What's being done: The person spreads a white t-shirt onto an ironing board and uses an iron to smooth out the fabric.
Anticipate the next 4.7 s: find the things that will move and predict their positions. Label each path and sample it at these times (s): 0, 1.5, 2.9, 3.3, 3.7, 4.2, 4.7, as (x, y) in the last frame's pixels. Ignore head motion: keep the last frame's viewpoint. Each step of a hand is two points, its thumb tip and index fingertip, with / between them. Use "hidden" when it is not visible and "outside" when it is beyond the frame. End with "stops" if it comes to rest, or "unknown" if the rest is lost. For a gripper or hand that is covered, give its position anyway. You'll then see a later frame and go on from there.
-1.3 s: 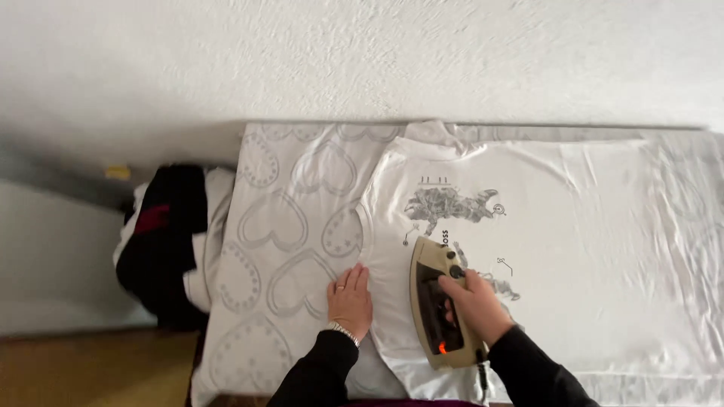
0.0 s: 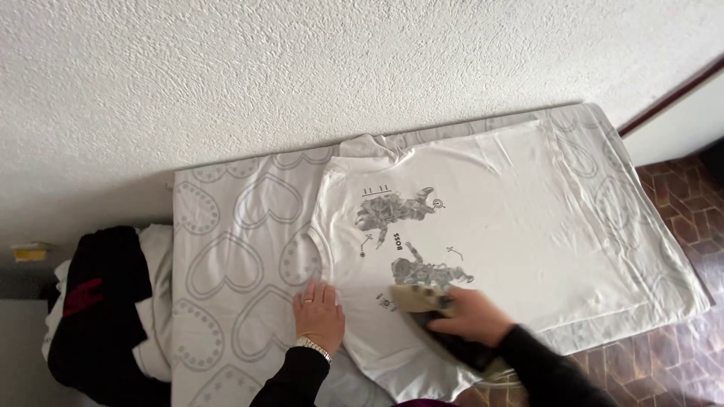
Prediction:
beige steam iron: (446, 328) (457, 225) (520, 267) (533, 282) (540, 315) (487, 323) (528, 321)
left hand: (338, 308)/(333, 289) (387, 317)/(362, 292) (384, 320)/(361, 294) (423, 339)/(412, 311) (474, 380)/(451, 358) (456, 375)/(453, 367) (455, 375)/(454, 363)
right hand: (435, 323)/(444, 311) (461, 221)/(460, 217) (539, 270)/(526, 256) (551, 284)/(542, 271) (551, 329)/(548, 312) (493, 327)/(486, 318) (538, 333)/(533, 320)

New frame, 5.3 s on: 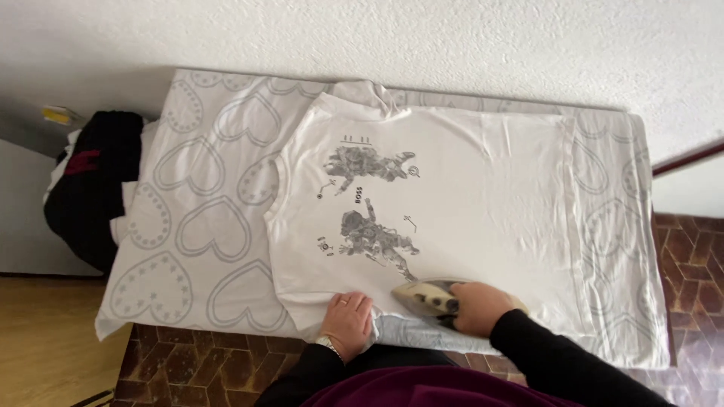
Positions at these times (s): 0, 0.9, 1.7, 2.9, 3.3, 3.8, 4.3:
beige steam iron: (450, 305) (552, 276) (600, 297) (539, 266) (556, 222) (599, 237) (488, 234)
left hand: (371, 314)/(371, 301) (383, 316)/(382, 315) (379, 319)/(374, 311) (428, 276)/(422, 223) (428, 276)/(421, 221) (428, 275)/(422, 220) (427, 258)/(411, 211)
right hand: (450, 316)/(456, 306) (567, 276)/(565, 269) (613, 294)/(618, 297) (552, 269)/(549, 258) (568, 216)/(572, 216) (608, 232)/(613, 241) (480, 230)/(495, 224)

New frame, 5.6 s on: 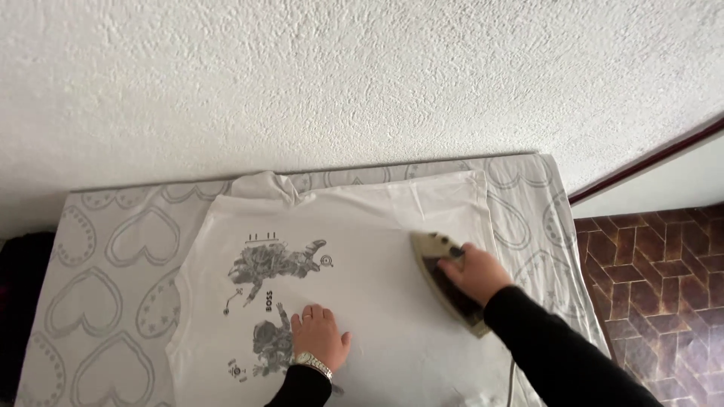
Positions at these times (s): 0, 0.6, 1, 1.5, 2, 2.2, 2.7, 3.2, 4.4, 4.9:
beige steam iron: (450, 278) (451, 274) (427, 212) (411, 231) (389, 224) (376, 222) (356, 229) (333, 213) (451, 221) (474, 231)
left hand: (350, 334)/(324, 312) (371, 293)/(366, 263) (359, 275)/(346, 246) (357, 276)/(346, 246) (353, 273)/(338, 244) (344, 272)/(326, 244) (328, 271)/(308, 246) (322, 277)/(304, 248) stops
right hand: (441, 264)/(463, 261) (446, 281)/(459, 260) (434, 206)/(432, 198) (418, 230)/(412, 216) (395, 217)/(389, 205) (382, 217)/(376, 204) (361, 226)/(361, 215) (340, 208)/(340, 197) (459, 211)/(463, 206) (489, 220)/(492, 226)

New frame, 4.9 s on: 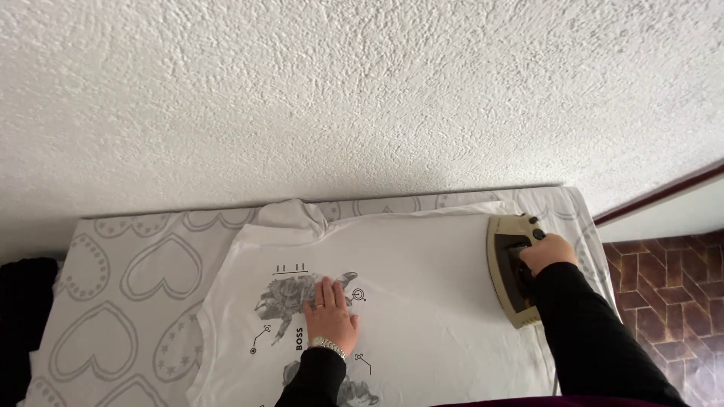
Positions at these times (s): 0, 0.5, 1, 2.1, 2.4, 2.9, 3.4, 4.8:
beige steam iron: (516, 267) (521, 278) (509, 274) (508, 278) (527, 325) (538, 333) (530, 271) (487, 324)
right hand: (532, 257)/(535, 263) (537, 269)/(540, 276) (516, 237)/(516, 258) (509, 245)/(512, 264) (528, 298)/(532, 316) (538, 306)/(545, 320) (530, 243)/(534, 260) (497, 333)/(491, 309)

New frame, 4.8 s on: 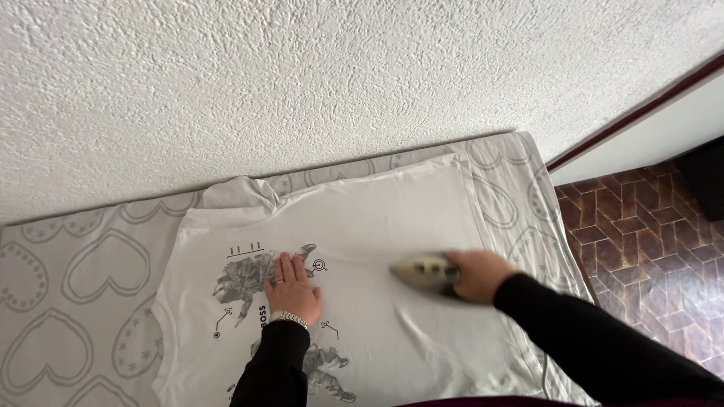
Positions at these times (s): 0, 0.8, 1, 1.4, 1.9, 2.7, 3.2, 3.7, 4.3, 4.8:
beige steam iron: (445, 276) (431, 315) (429, 312) (386, 253) (382, 331) (416, 383) (414, 385) (453, 346) (484, 388) outside
left hand: (317, 291)/(296, 260) (316, 294)/(298, 259) (320, 317)/(302, 283) (300, 380)/(272, 352) (299, 381)/(271, 355) (307, 398)/(281, 372) outside outside stops
right hand: (453, 284)/(448, 261) (442, 327)/(431, 311) (441, 326)/(432, 315) (393, 248)/(394, 239) (389, 339)/(382, 330) (427, 394)/(417, 387) (422, 400)/(413, 376) (465, 353)/(452, 326) (491, 405)/(489, 385) outside

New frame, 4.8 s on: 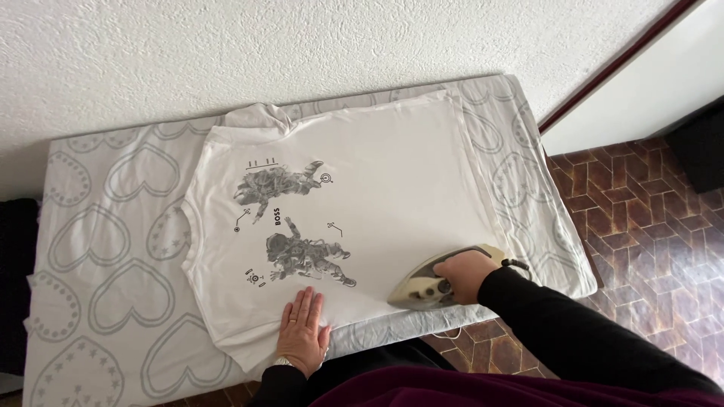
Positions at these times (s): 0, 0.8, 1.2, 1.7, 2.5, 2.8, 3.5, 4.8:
beige steam iron: (446, 280) (403, 284) (406, 228) (396, 210) (382, 132) (403, 180) (450, 220) (477, 247)
right hand: (454, 287)/(452, 281) (409, 293)/(403, 280) (414, 226)/(409, 213) (398, 214)/(397, 202) (393, 121)/(393, 123) (415, 173)/(409, 167) (459, 221)/(458, 212) (491, 251)/(491, 244)

